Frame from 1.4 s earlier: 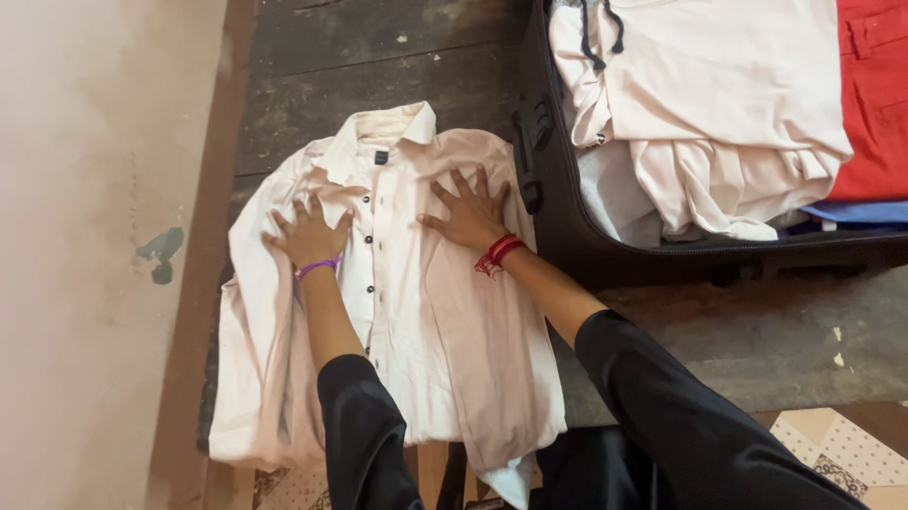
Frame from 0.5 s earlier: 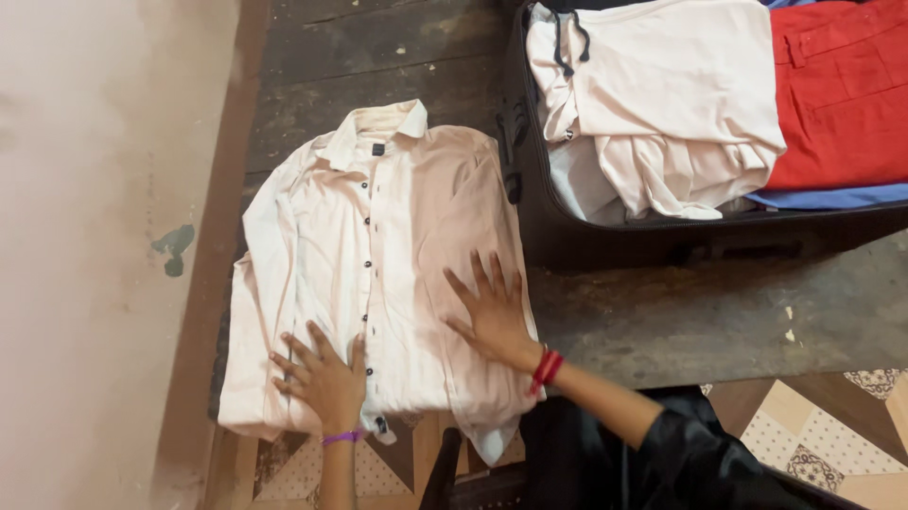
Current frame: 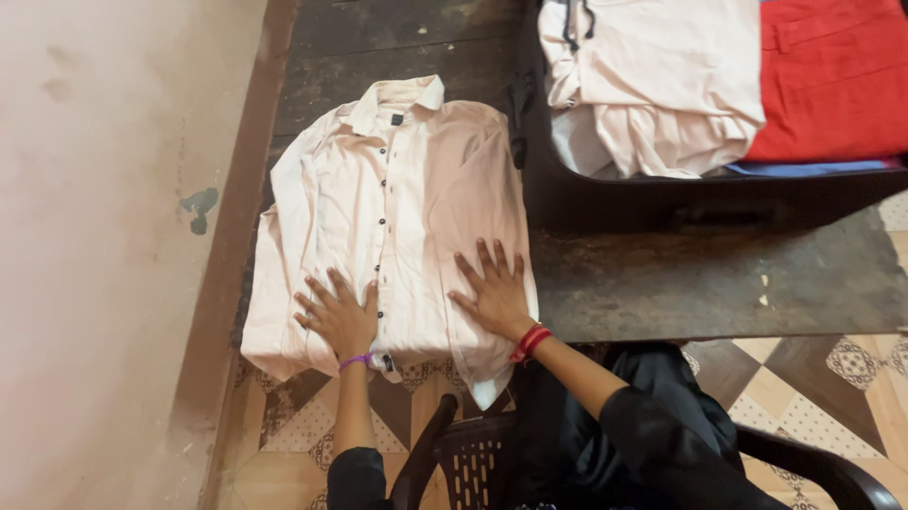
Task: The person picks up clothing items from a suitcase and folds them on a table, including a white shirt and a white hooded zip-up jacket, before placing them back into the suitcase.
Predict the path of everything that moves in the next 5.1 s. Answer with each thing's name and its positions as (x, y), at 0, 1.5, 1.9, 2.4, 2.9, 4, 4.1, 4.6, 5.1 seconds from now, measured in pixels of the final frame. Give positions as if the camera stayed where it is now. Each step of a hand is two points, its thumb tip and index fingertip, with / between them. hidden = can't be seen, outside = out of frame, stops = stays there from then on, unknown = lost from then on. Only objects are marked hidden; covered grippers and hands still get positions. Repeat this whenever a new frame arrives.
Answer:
white hooded zip-up jacket: (667, 78) (667, 78) (625, 63) (625, 64) (615, 69) (641, 54) (651, 77) (614, 246) (618, 263)
left hand: (371, 285)/(326, 270) (545, 363)/(512, 303) (545, 344)/(512, 293) (570, 81)/(555, 100) (587, 76)/(577, 89) (545, 42)/(555, 39) (554, 64)/(555, 53) (544, 279)/(552, 257) (535, 290)/(546, 249)
right hand: (452, 295)/(457, 256) (696, 98)/(728, 65) (707, 87)/(714, 115) (709, 97)/(721, 95) (690, 52)/(674, 64) outside (806, 33)/(767, 18) (691, 301)/(667, 287) (670, 350)/(669, 330)

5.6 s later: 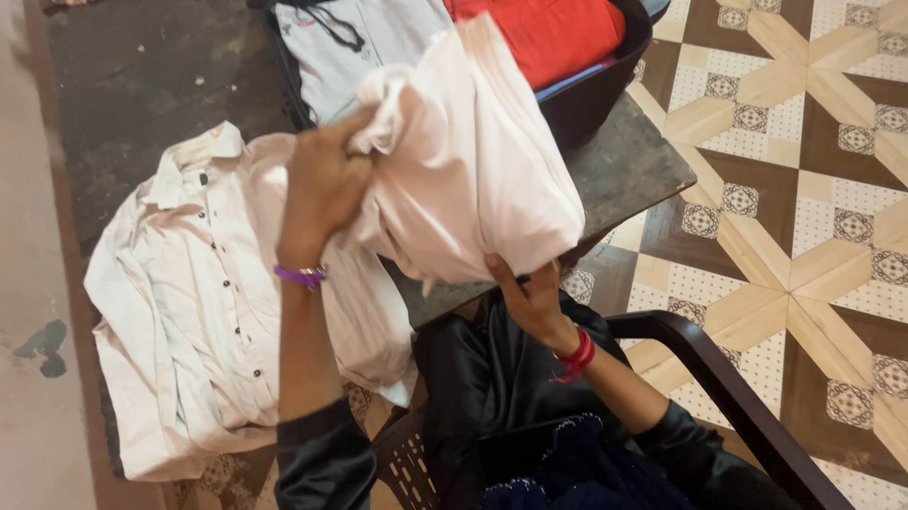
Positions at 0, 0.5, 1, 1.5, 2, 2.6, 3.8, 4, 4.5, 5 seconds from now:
white hooded zip-up jacket: (468, 163) (429, 149) (422, 159) (426, 170) (425, 187) (432, 194) (438, 183) (445, 188) (439, 195) (436, 207)
left hand: (362, 157)/(380, 107) (385, 157)/(360, 137) (385, 152)/(358, 140) (356, 147)/(364, 142) (404, 168)/(368, 140) (406, 165)/(368, 140) (398, 178)/(365, 140) (394, 177)/(364, 142) (388, 165)/(360, 144) (423, 215)/(332, 171)
right hand: (492, 260)/(495, 253) (482, 216)/(489, 201) (429, 117)/(443, 80) (526, 195)/(515, 179) (519, 243)/(507, 207) (495, 315)/(475, 320) (501, 113)/(492, 92) (575, 95)/(562, 78) (525, 186)/(549, 152) (437, 132)/(427, 104)

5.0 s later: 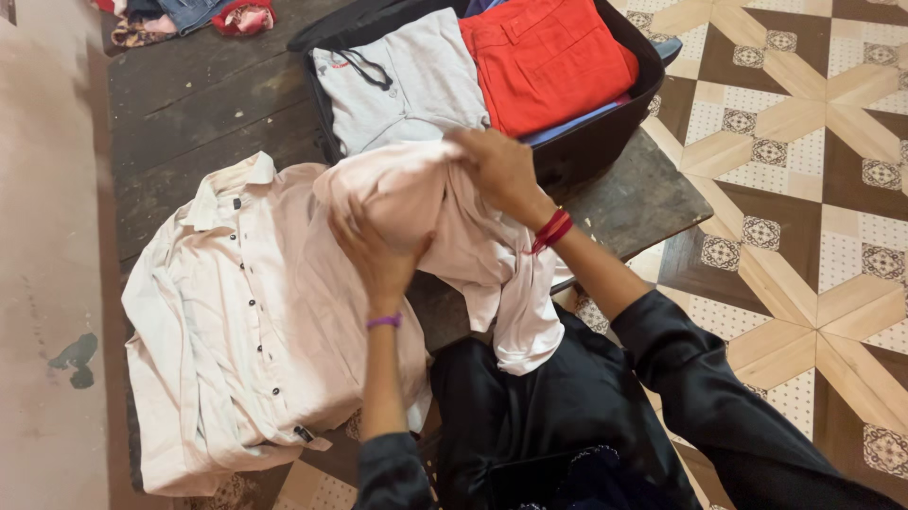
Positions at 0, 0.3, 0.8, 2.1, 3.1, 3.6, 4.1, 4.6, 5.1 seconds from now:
white hooded zip-up jacket: (454, 227) (458, 198) (436, 210) (471, 247) (508, 274) (485, 265) (518, 293) (549, 375) (498, 343)
left hand: (441, 235)/(359, 193) (411, 257)/(397, 255) (325, 179)/(295, 156) (388, 320)/(404, 311) (504, 225)/(459, 204) (425, 164)/(432, 157) (492, 379)/(466, 336) (367, 373)/(374, 355) (354, 443)/(387, 411)
right hand: (456, 158)/(447, 133) (484, 68)/(475, 54) (573, 13)/(550, 1) (535, 256)/(520, 236) (565, 232)/(587, 184) (587, 197)/(593, 163) (580, 238)/(558, 220) outside/(750, 506) (590, 260)/(574, 213)

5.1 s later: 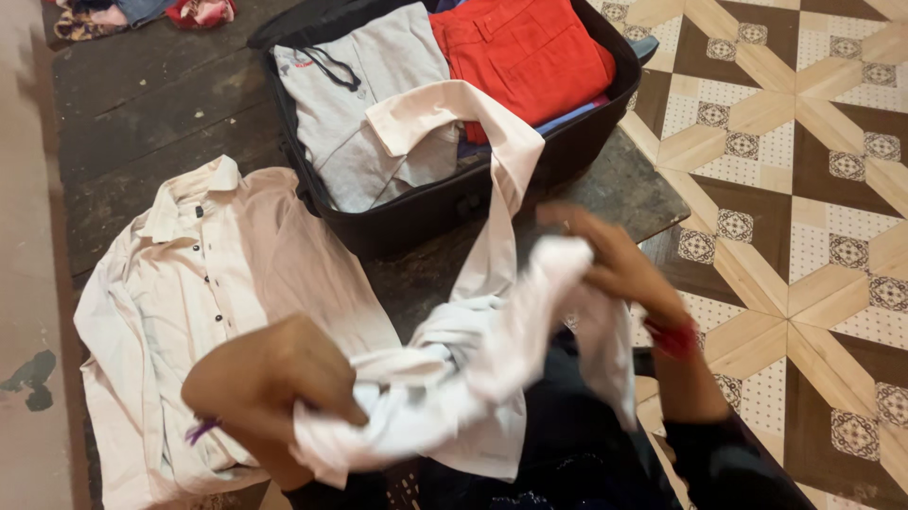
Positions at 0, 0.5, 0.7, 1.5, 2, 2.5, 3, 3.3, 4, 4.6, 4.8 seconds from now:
white hooded zip-up jacket: (475, 361) (454, 376) (453, 384) (464, 244) (451, 236) (446, 271) (455, 275) (446, 274) (414, 208) (431, 228) (420, 232)
left hand: (322, 482)/(358, 444) (390, 435)/(411, 413) (371, 420)/(387, 390) (406, 121)/(398, 101) (415, 250)/(399, 247) (225, 286)/(244, 298) (391, 237)/(391, 245) (383, 236)/(388, 250) (307, 155)/(275, 130) (387, 168)/(360, 149) (338, 187)/(312, 168)
right hand: (569, 267)/(553, 219) (476, 283)/(453, 258) (513, 355)/(481, 333) (568, 189)/(566, 183) (542, 160)/(561, 131) (587, 150)/(592, 141) (470, 155)/(481, 144) (390, 151)/(404, 120) unknown

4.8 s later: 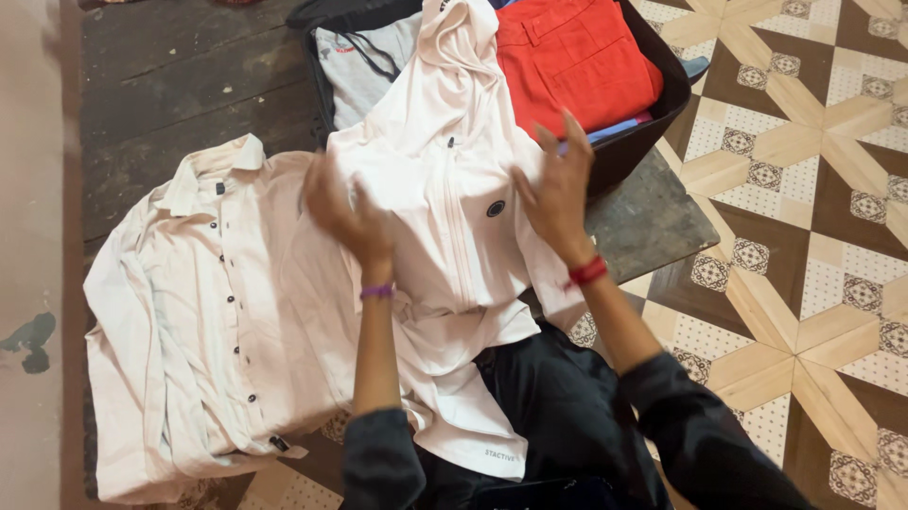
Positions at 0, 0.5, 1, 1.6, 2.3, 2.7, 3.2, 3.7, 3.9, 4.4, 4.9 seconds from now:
white hooded zip-up jacket: (447, 241) (455, 241) (463, 241) (461, 247) (455, 254) (454, 252) (451, 280) (450, 281) (463, 283) (488, 304) (498, 308)
left hand: (368, 185)/(343, 163) (351, 285)/(339, 274) (380, 292)/(357, 275) (360, 332)/(365, 314) (464, 388)/(435, 395) (407, 391)/(431, 373) (332, 423)/(368, 387) (264, 405)/(292, 369) (265, 402)/(300, 374) (345, 468)/(335, 456) (390, 211)/(386, 205)
right hand: (512, 170)/(541, 130) (608, 173)/(606, 189) (599, 117)/(613, 98) (529, 325)/(530, 309) (491, 352)/(494, 352) (502, 403)/(493, 392) (489, 350)/(494, 325) (498, 361)/(494, 321) (594, 333)/(610, 297) (679, 427)/(677, 379) (529, 186)/(531, 161)

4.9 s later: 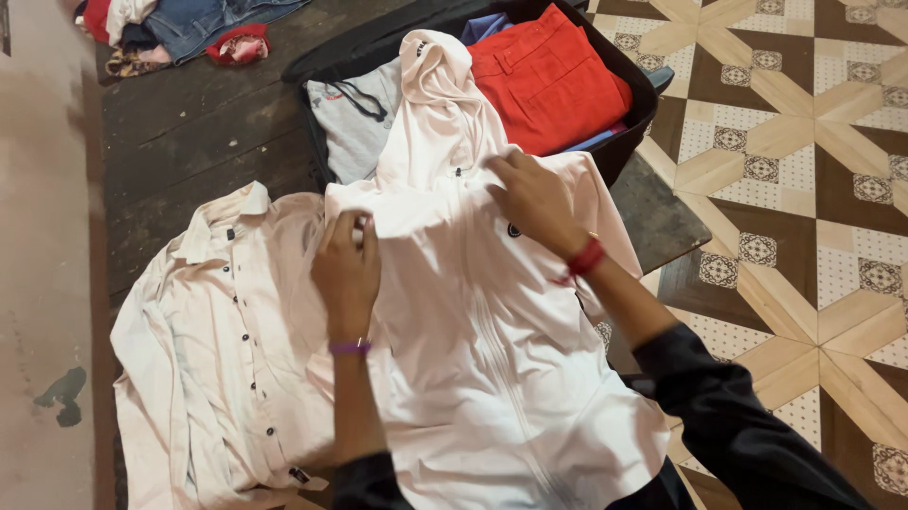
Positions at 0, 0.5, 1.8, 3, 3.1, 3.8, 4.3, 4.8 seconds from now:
left hand: (368, 226)/(365, 221) (327, 220)/(320, 205) (409, 175)/(399, 179) (342, 179)/(326, 164) (330, 209)/(314, 210) (416, 185)/(423, 174) (431, 194)/(427, 192) (433, 188)/(427, 186)
right hand: (495, 192)/(493, 170) (512, 158)/(506, 142) (475, 171)/(465, 148) (484, 126)/(491, 101) (499, 141)/(512, 129) (447, 169)/(442, 162) (450, 173)/(438, 165) (442, 182)/(440, 174)

